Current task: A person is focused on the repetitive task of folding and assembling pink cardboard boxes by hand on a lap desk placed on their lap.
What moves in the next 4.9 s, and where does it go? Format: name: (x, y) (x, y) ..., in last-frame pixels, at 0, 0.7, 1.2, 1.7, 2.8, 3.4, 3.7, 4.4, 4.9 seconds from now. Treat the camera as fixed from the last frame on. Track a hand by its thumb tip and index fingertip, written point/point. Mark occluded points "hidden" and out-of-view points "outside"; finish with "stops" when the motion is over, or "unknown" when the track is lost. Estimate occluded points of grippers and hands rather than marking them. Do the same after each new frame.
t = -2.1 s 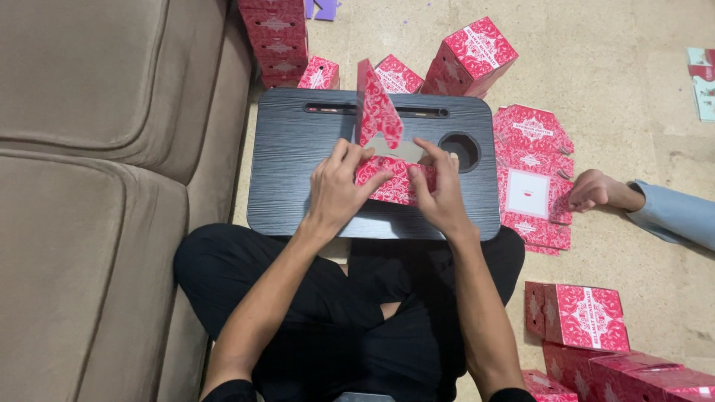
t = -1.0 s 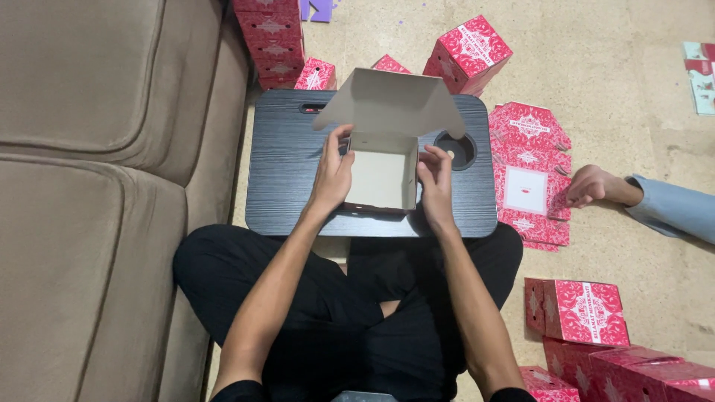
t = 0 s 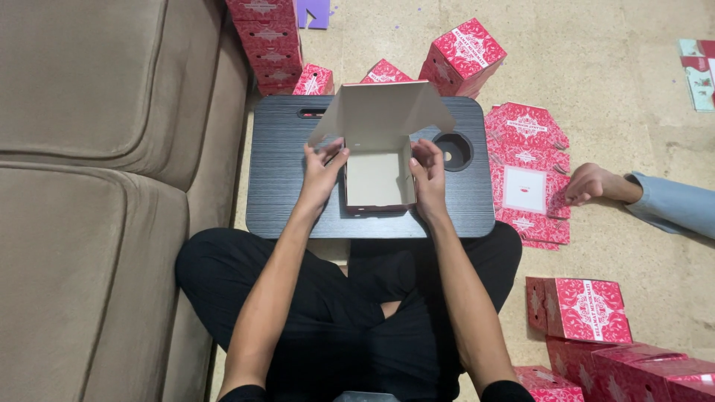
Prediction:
pink patterned cardboard box: (379, 156) (382, 158) (381, 155) (393, 156) (397, 166) (393, 162) stops
left hand: (347, 150)/(322, 137) (336, 144)/(330, 138) (338, 148)/(331, 136) (364, 169)/(355, 133) (368, 179)/(363, 143) (356, 176)/(361, 141) (366, 178)/(358, 139) (355, 178)/(355, 139) (354, 180)/(353, 143)
right hand: (412, 159)/(424, 138) (452, 165)/(443, 129) (480, 159)/(470, 124) (444, 174)/(449, 139) (420, 178)/(440, 151) (422, 176)/(430, 165) (429, 173)/(434, 153) (430, 173)/(434, 152) (427, 178)/(422, 160)

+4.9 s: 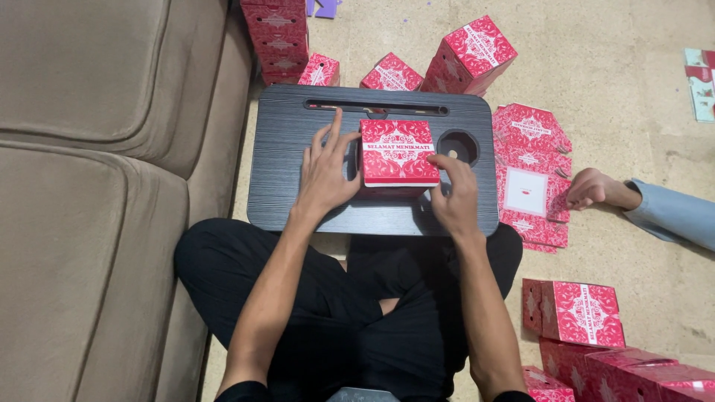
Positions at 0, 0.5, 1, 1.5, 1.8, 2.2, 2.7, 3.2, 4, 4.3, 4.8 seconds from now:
pink patterned cardboard box: (399, 155) (396, 155) (397, 155) (393, 154) (393, 154) (394, 155) (393, 155) (391, 147) (402, 126) (445, 47) (493, 31)
left hand: (360, 175)/(361, 138) (367, 189)/(364, 124) (376, 197)/(379, 148) (372, 188)/(378, 154) (371, 188)/(378, 156) (373, 182)/(375, 152) (369, 169)/(358, 136) (369, 164)/(348, 136) (357, 139)/(341, 109) (356, 154)/(347, 121) (380, 171)/(392, 156)
right hand: (433, 177)/(430, 158) (425, 187)/(424, 161) (421, 186)/(422, 163) (417, 189)/(417, 163) (418, 189)/(417, 164) (418, 190)/(416, 168) (429, 182)/(426, 154) (427, 174)/(425, 147) (402, 199)/(424, 132) (452, 127)/(490, 75) (493, 51)/(549, 24)

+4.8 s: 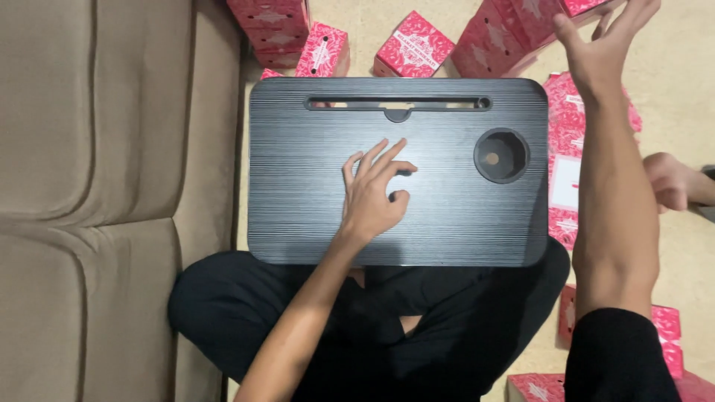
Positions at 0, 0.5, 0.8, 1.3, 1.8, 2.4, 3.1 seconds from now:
left hand: (398, 195)/(412, 177) (402, 194)/(413, 179) (402, 195)/(413, 180) (404, 194)/(414, 180) (405, 193)/(414, 181) (405, 189)/(410, 176) (413, 188)/(411, 178)
right hand: (555, 16)/outside (541, 21)/outside (539, 24)/outside (536, 26)/outside (604, 59)/(626, 45) (540, 173)/(552, 163) (556, 164)/(550, 164)

